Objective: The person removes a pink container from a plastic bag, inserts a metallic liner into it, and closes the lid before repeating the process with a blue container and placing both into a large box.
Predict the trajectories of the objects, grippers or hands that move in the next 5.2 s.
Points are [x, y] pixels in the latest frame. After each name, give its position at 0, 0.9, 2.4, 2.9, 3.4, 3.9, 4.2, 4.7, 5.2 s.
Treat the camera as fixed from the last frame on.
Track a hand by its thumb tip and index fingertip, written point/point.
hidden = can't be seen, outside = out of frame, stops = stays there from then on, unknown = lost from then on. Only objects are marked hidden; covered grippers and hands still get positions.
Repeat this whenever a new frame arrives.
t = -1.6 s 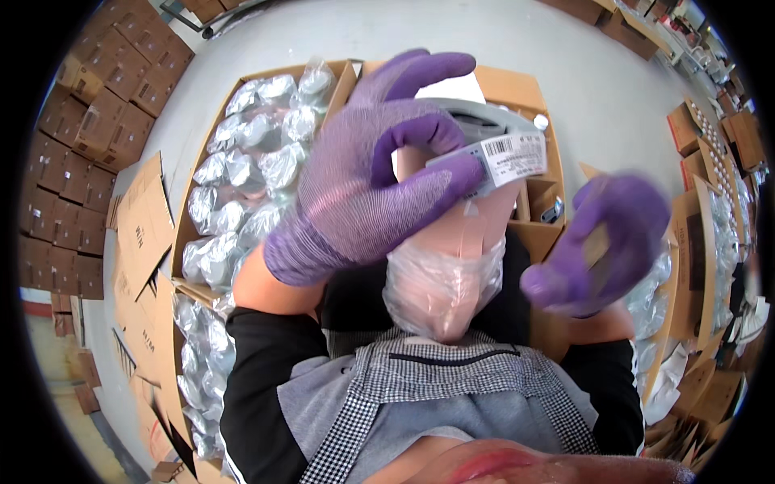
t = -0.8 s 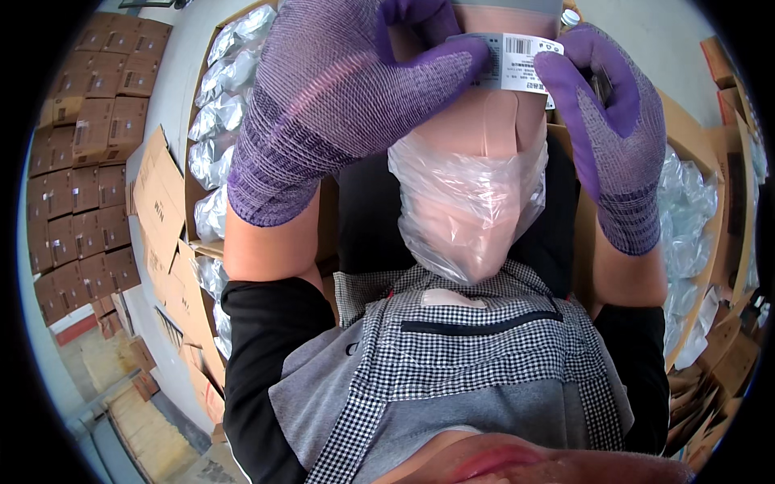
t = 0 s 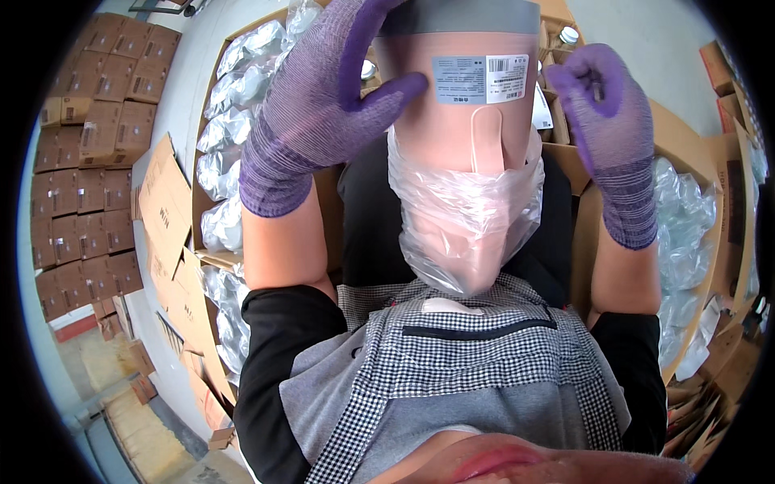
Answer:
pink thermos flask: [463, 133] [476, 155] [541, 287] [602, 343] [640, 318] [651, 387] [649, 374] [638, 375] [643, 393]
clear plastic bag of the pink flask: [465, 220] [473, 242] [547, 282] [611, 352] [634, 313] [655, 385] [656, 371] [644, 373] [642, 390]
small metal scraper blade: [595, 88] hidden [458, 52] stops
left hand: [431, 80]/outside [439, 67]/[437, 5] [411, 245]/[446, 270] [432, 231]/[444, 209] [660, 364]/[673, 351] [635, 379]/[638, 371] [626, 359]/[625, 352] [619, 354]/[617, 350] [635, 377]/[643, 375]
right hand: [561, 73]/[562, 69] [542, 184]/[535, 123] [668, 304]/[663, 281] [637, 364]/[641, 339] [680, 364]/[686, 355] [623, 399]/[624, 396] [631, 394]/[638, 398] [624, 403]/[633, 404] [624, 400]/[627, 397]

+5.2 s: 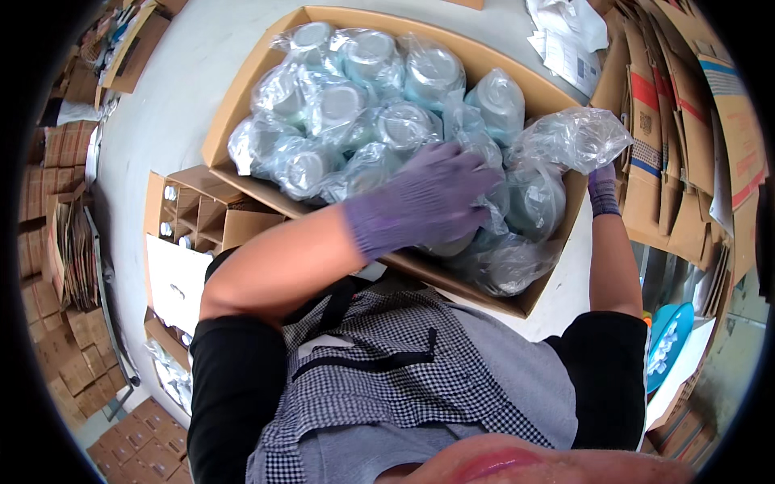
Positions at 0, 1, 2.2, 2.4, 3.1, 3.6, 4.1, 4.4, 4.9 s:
blue thermos shell: hidden hidden [172, 340] [206, 382] [216, 364] [204, 373] [187, 377] [188, 383] [180, 381]
clear plastic bag of the blue flask: hidden hidden [154, 338] [182, 351] [253, 383] [247, 370] stops
round grey screw lid: hidden hidden [117, 410] [165, 455] [150, 427] [120, 420] [123, 391] [106, 411] [113, 365]
black oval quality sticker: hidden hidden [151, 372] [199, 414] [214, 390] [187, 393] hidden hidden hidden
left hand: [468, 208]/[480, 183] [257, 355]/[253, 344] [130, 394]/[120, 376] [174, 403]/[154, 380] [144, 391]/[141, 368] [158, 385]/[156, 362] [166, 450]/[164, 434] [161, 418]/[137, 389] [121, 347]/[116, 313]
right hand: [594, 148]/[594, 141] [521, 120]/[520, 118] [205, 323]/[194, 317] [195, 310]/[176, 301] [289, 361]/[264, 366] [170, 370]/[163, 360] [139, 357]/[129, 333] [153, 363]/[126, 331] [124, 325]/[106, 319]

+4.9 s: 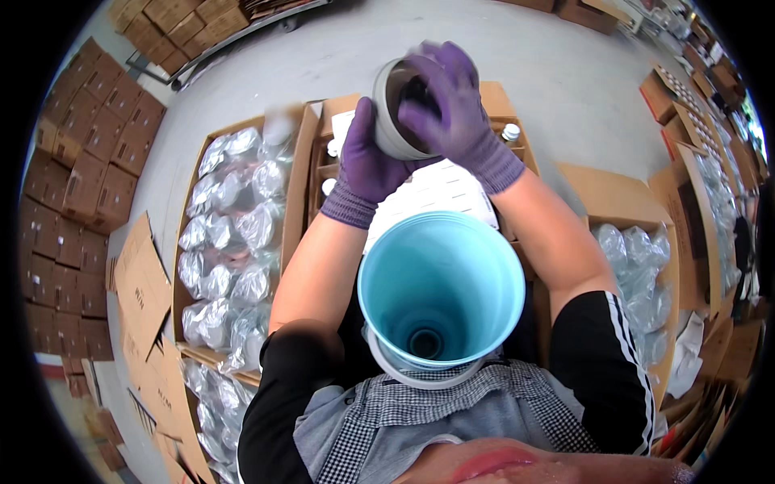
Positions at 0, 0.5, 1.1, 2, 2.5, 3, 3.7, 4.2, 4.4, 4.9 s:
round grey screw lid: [406, 109] [409, 123] [432, 134] [467, 133] [446, 181] stops
shiny silver flask liner: hidden hidden hidden hidden hidden [516, 115] [446, 174] [450, 252] [443, 275] [432, 272]
left hand: [362, 96]/[415, 83] [399, 118]/[427, 101] [408, 119]/[447, 107] [456, 166]/[455, 109] [415, 192]/[449, 209] [421, 114]/[454, 126] [406, 187]/[358, 61] [449, 339]/[414, 191] [402, 322]/[421, 198] [393, 315]/[437, 215]
right hand: [411, 109]/[412, 64] [427, 126]/[434, 85] [438, 149]/[442, 89] [466, 121]/[457, 126] [497, 131]/[507, 122] [518, 92]/[529, 78] [574, 178]/[502, 107] [480, 313]/[486, 211] [490, 300]/[506, 257] [466, 172]/[461, 150]

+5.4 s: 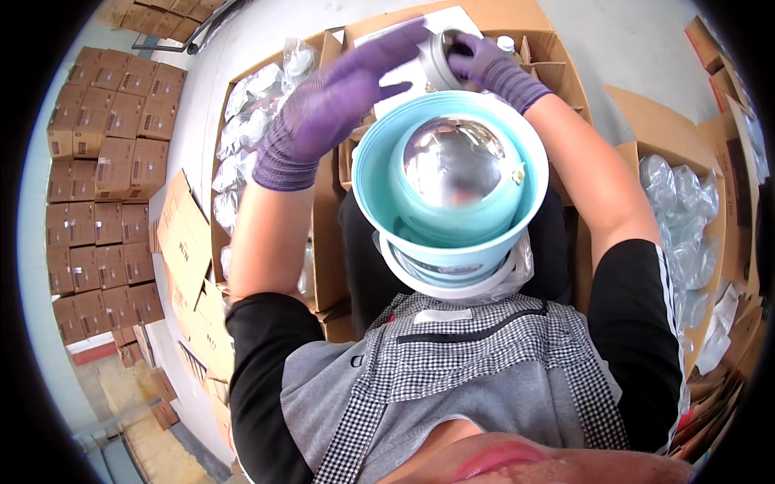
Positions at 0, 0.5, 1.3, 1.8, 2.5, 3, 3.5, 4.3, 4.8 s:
blue thermos shell: [451, 212] [451, 212] [474, 207] [447, 202] [438, 226] [448, 201] [457, 196] [440, 215] [460, 206]
clear plastic bag of the blue flask: [475, 284] [475, 284] [462, 282] [457, 282] [454, 298] [457, 285] [456, 277] [450, 284] [450, 274]
round grey screw lid: [448, 60] [376, 33] [497, 117] [445, 113] [429, 147] [452, 123] [460, 109] [422, 139] [471, 130]
black oval quality sticker: [440, 288] [440, 288] [463, 233] [444, 222] [433, 251] [444, 219] [442, 219] [423, 231] [431, 216]
left hand: [407, 108]/[420, 45] [337, 59]/[340, 25] [499, 187]/[477, 115] [329, 85]/[402, 58] [324, 84]/[401, 70] [376, 88]/[408, 65] [406, 58]/[442, 64] [331, 88]/[391, 115] [461, 138]/[458, 128]
right hand: [447, 58]/[455, 42] outside/[450, 6] [490, 47]/[438, 64] [552, 47]/[476, 60] [536, 111]/[455, 87] [494, 77]/[454, 51] [502, 45]/[468, 64] [472, 111]/[453, 107] [507, 67]/[470, 92]

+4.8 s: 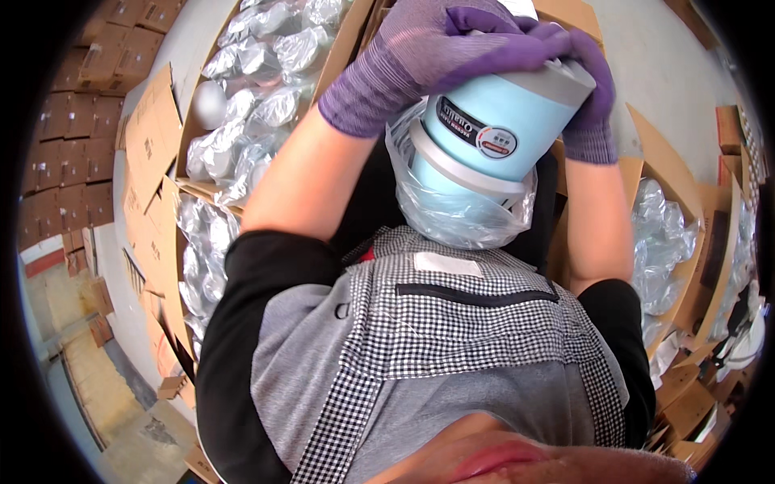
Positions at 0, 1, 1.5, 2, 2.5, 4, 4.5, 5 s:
blue thermos shell: [490, 139] [494, 181] [519, 173] [484, 111] [488, 116] [504, 101] [517, 155] [513, 165]
clear plastic bag of the blue flask: [458, 206] [420, 213] [439, 213] [472, 191] [463, 200] [495, 175] [471, 235] [477, 236]
round grey screw lid: [545, 67] [590, 147] [582, 114] [507, 24] [519, 32] [524, 27] [566, 72] [557, 74]
black oval quality sticker: [476, 129] [499, 252] [492, 184] [479, 112] [485, 117] hidden hidden hidden
left hand: [553, 62]/[540, 57] [473, 58]/[499, 49] [506, 108]/[511, 65] outside/[476, 10] outside outside/[500, 10] outside [513, 80]/[535, 44]
right hand: [579, 39]/[536, 43] [639, 34]/[624, 23] [490, 42]/[496, 43] [571, 143]/[558, 130] [515, 143]/[525, 146] [610, 110]/[617, 108] [639, 128]/[620, 124] [563, 71]/[563, 44]

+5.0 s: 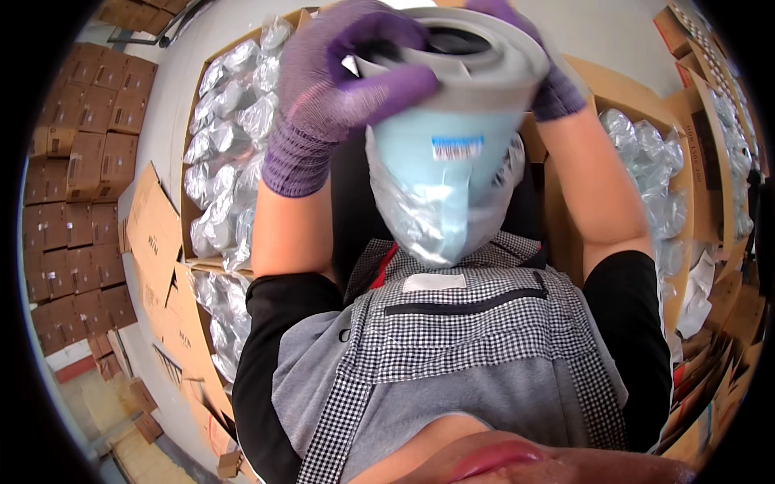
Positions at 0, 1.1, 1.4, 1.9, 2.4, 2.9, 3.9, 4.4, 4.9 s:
blue thermos shell: [448, 143] [410, 145] [398, 147] [396, 144] [397, 112] [407, 93] [402, 130] [395, 116] [400, 133]
clear plastic bag of the blue flask: [442, 215] [404, 207] [394, 210] [395, 200] [396, 161] [452, 137] [442, 183] [412, 158] [421, 176]
round grey screw lid: [451, 51] [404, 52] [395, 50] [388, 46] [383, 46] [378, 41] [361, 51] [366, 28] [367, 41]
small metal scraper blade: hidden [522, 127] [497, 125] [516, 64] hidden hidden hidden hidden hidden
small blue barcode sticker: [457, 148] [433, 120] [433, 117] [487, 84] hidden hidden hidden hidden hidden
white label backing sheet: hidden hidden hidden hidden hidden [410, 37] [659, 181] [681, 379] [624, 411]
left hand: [392, 71]/[407, 36] [402, 62]/[375, 48] [396, 58]/[368, 51] [392, 54]/[359, 52] [352, 63]/[352, 40] [319, 65]/[334, 54] [289, 66]/[321, 52] [318, 36]/[336, 42] [299, 38]/[327, 42]
right hand: [465, 47]/[458, 24] [452, 132]/[473, 116] [438, 129]/[453, 126] [508, 83]/[491, 84] [544, 86]/[551, 86] [458, 48]/[475, 43] [687, 209]/[688, 203] [667, 420]/[668, 420] [595, 428]/[594, 431]

